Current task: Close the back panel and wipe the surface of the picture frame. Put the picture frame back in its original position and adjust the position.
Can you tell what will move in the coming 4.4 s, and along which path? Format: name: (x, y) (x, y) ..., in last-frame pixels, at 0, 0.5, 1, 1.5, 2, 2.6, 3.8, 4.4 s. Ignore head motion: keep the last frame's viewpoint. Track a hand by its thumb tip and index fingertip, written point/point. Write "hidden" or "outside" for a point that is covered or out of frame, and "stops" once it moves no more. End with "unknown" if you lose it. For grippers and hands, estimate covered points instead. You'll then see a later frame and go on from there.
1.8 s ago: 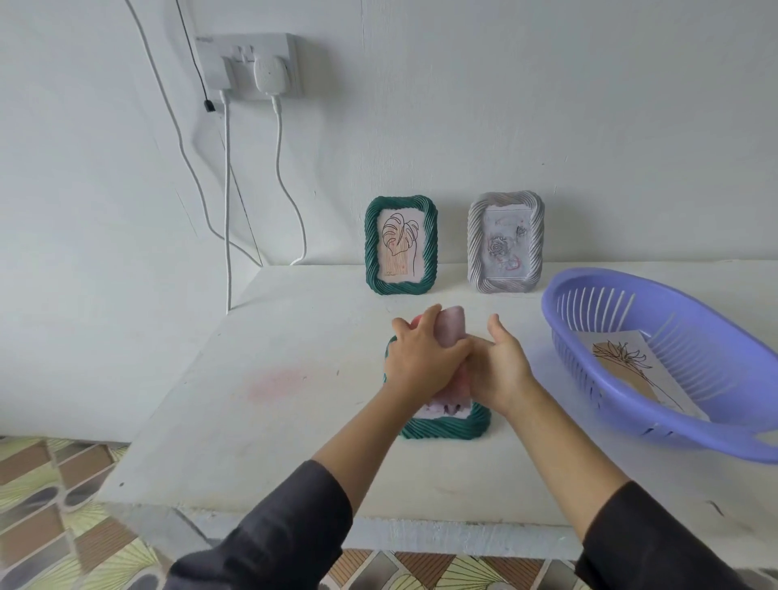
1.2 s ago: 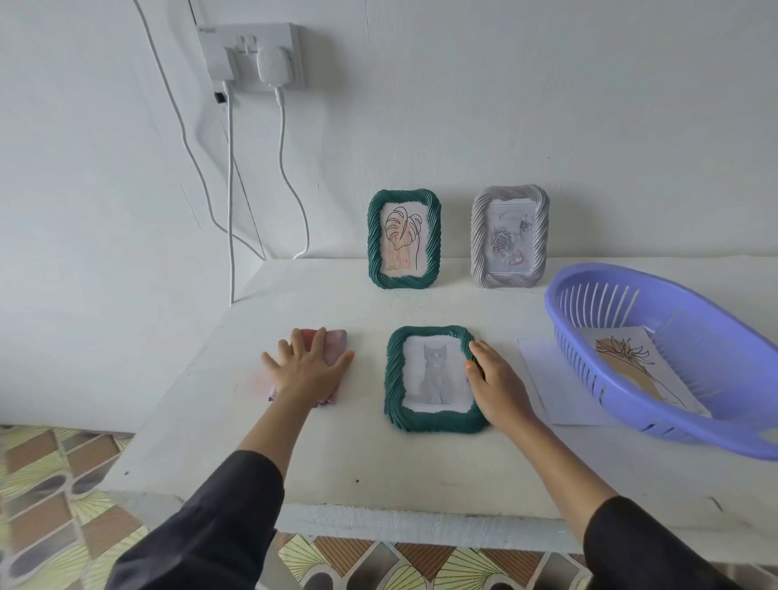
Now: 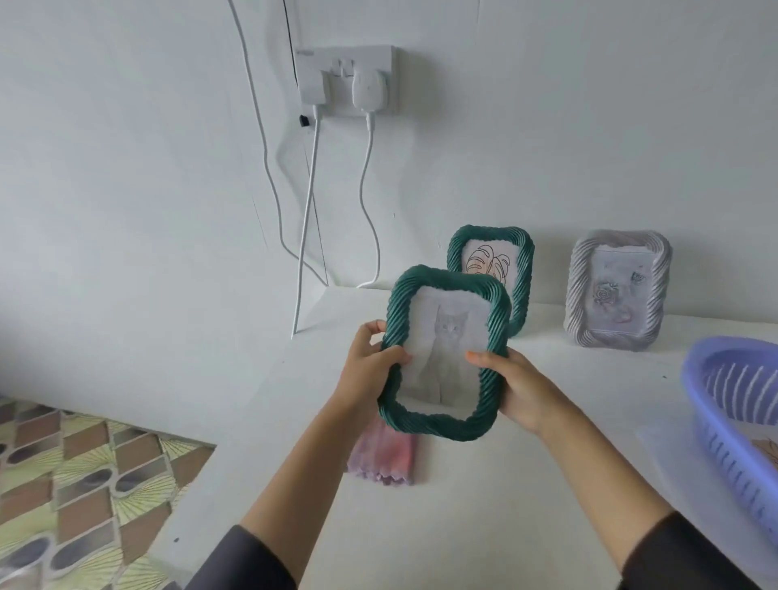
green frame with cat drawing: (445, 353) (380, 273) stops
green rope-pattern picture frame: (491, 270) (491, 270) (491, 270) (491, 270) (491, 270) (491, 270) (487, 280) (507, 308)
monstera leaf print: (490, 265) (490, 265) (490, 265) (490, 265) (490, 265) (490, 265) (487, 280) (508, 308)
left hand: (407, 357)/(397, 332) (354, 284)/(353, 270) (356, 283)/(355, 270) (350, 299)/(353, 280) (348, 300)/(351, 280) (347, 303)/(350, 281) (459, 311)/(458, 263) (463, 319)/(470, 284)
right hand: (459, 360)/(450, 347) (393, 263)/(399, 261) (392, 276)/(400, 275) (409, 316)/(406, 296) (408, 317)/(407, 297) (406, 318)/(405, 297) (515, 305)/(525, 258) (551, 329)/(563, 285)

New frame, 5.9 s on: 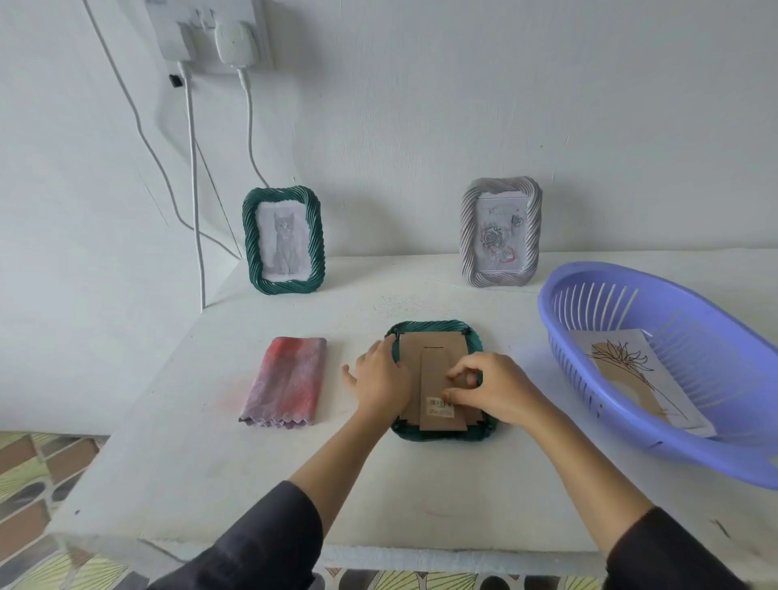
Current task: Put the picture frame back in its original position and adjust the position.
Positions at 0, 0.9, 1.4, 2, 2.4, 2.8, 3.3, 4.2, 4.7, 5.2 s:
left hand: (391, 362)/(390, 332) (400, 327)/(400, 329) (401, 327)/(400, 332) (401, 324)/(399, 326) (401, 343)/(403, 337) (414, 422)/(413, 406) (414, 438)/(412, 417) (415, 438)/(412, 422) (399, 367)/(397, 365) (401, 362)/(404, 359)
right hand: (440, 392)/(443, 377) (459, 325)/(459, 327) (457, 331)/(457, 335) (456, 324)/(459, 324) (468, 349)/(462, 335) (479, 423)/(474, 406) (469, 447)/(473, 424) (470, 447)/(474, 437) (467, 378)/(467, 362) (465, 367)/(468, 347)

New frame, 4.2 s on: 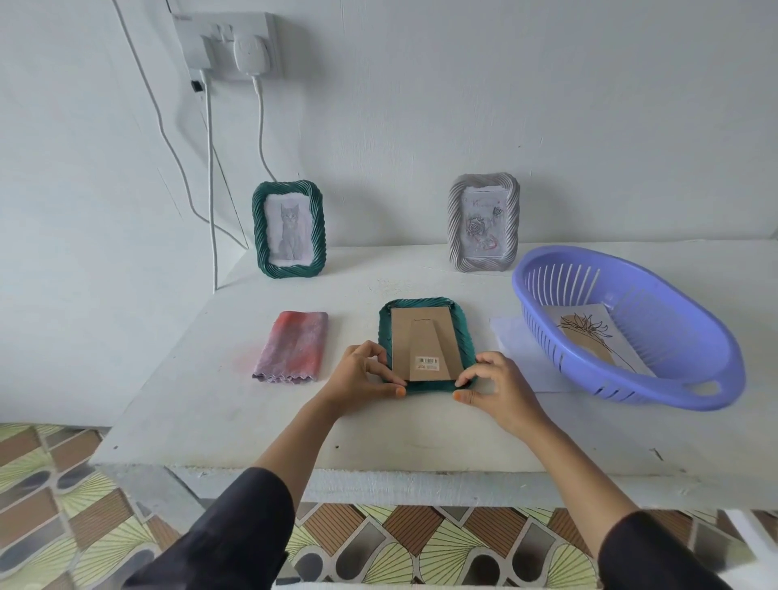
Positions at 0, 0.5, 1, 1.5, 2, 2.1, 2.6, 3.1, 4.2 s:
brown cardboard back panel: (425, 343) (426, 343) (426, 346) (426, 341) (427, 337) (420, 332) (346, 337) (352, 342) (345, 343)
monstera leaf print: hidden hidden hidden hidden (413, 374) (413, 374) (413, 374) (413, 374) (426, 343)
left hand: (405, 392)/(403, 379) (392, 334)/(390, 333) (393, 332)/(396, 330) (398, 324)/(401, 323) (400, 321)/(400, 307) (391, 315)/(394, 299) (315, 321)/(320, 307) (329, 323)/(335, 323) (406, 331)/(384, 336)
right hand: (452, 398)/(456, 388) (450, 341)/(451, 329) (449, 335)/(453, 319) (449, 333)/(453, 318) (459, 326)/(454, 316) (460, 328)/(453, 317) (448, 338)/(446, 322) stops

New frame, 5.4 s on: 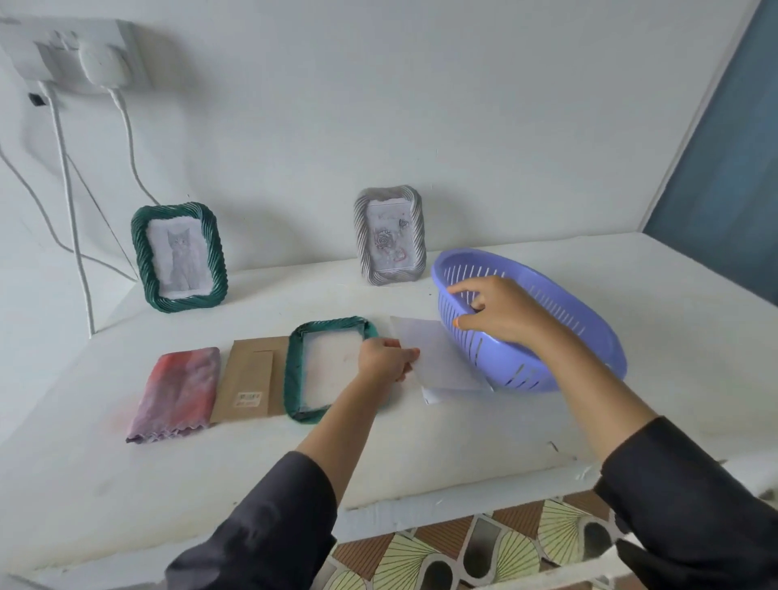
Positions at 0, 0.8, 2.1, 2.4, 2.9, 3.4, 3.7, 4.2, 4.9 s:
monstera leaf print: (435, 354) (442, 363) (452, 383) (452, 383) hidden hidden hidden hidden hidden
flower print with tan shape: (502, 343) (502, 343) (472, 283) (398, 279) (341, 370) (344, 374) (342, 370) (339, 367) (338, 365)
left hand: (417, 356)/(406, 356) (432, 349)/(408, 346) (457, 262)/(454, 279) (378, 305)/(388, 311) (300, 352)/(300, 357) (315, 369)/(303, 350) (311, 364)/(304, 349) stops
right hand: (455, 320)/(445, 288) (432, 345)/(431, 310) (499, 275)/(503, 281) (387, 319)/(384, 314) (367, 357)/(366, 337) (357, 369)/(359, 353) (353, 369)/(356, 350) (353, 362)/(354, 344) (355, 362)/(358, 341)

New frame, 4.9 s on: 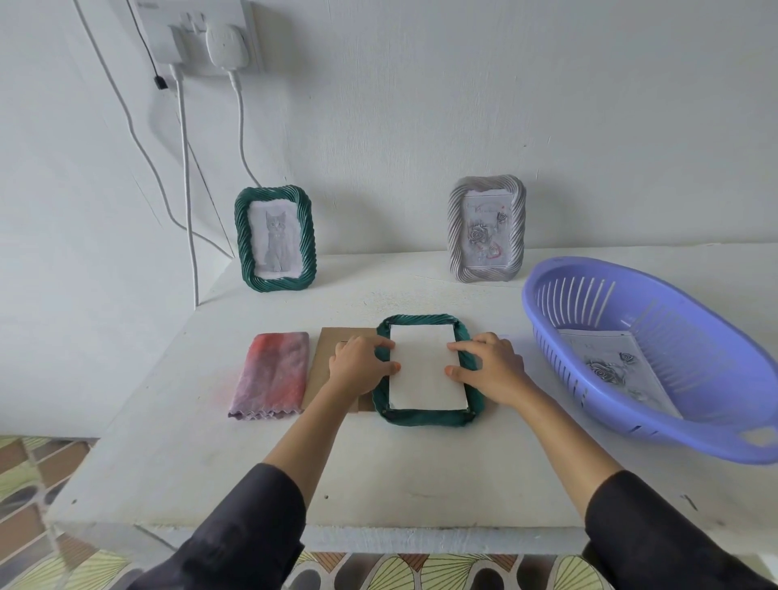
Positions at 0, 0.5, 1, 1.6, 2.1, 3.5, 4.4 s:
brown cardboard back panel: (333, 365) (344, 369) (341, 369) (403, 345) (428, 359) (426, 365) (427, 366)
flower print with tan shape: (427, 366) (426, 367) (427, 367) (429, 399) (429, 399) hidden hidden
left hand: (398, 360)/(390, 341) (351, 358)/(315, 335) (352, 357)/(322, 329) (414, 332)/(379, 307) (431, 346)/(401, 336) (410, 357)/(396, 363) (389, 366)/(393, 365)
right hand: (445, 365)/(447, 342) (446, 368)/(446, 343) (446, 370)/(447, 344) (451, 331)/(448, 322) (465, 357)/(453, 343) (465, 355)/(453, 344) (451, 357)/(455, 345)

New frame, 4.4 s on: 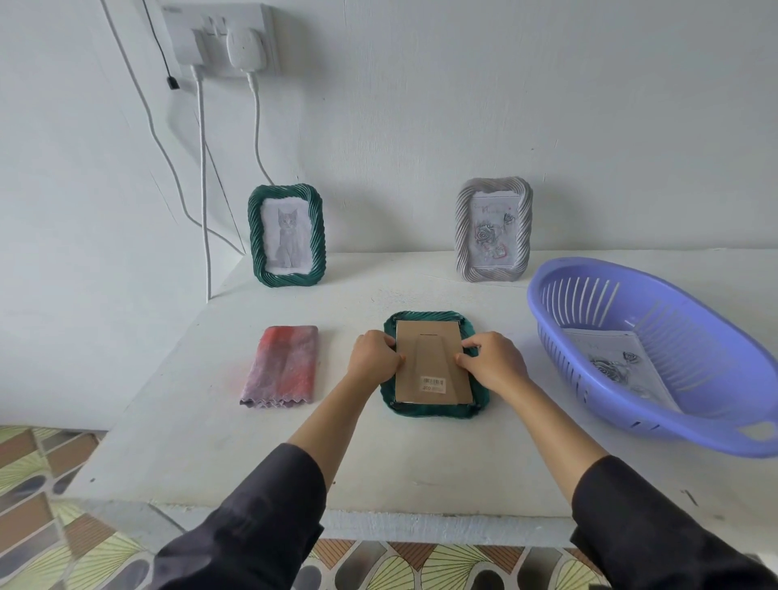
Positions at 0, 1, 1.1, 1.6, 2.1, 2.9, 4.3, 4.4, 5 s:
left hand: (396, 360)/(400, 359) (404, 409)/(411, 388) (403, 409)/(409, 390) (405, 407)/(403, 393) (404, 400)/(402, 391) (395, 312)/(395, 308) (395, 327)/(401, 321) (397, 327)/(401, 321) (380, 342)/(386, 333)
right hand: (457, 353)/(461, 341) (470, 414)/(467, 397) (470, 412)/(466, 396) (467, 403)/(471, 403) (473, 398)/(482, 411) (458, 318)/(461, 320) (461, 326)/(455, 318) (461, 326)/(456, 318) (473, 362)/(468, 335)

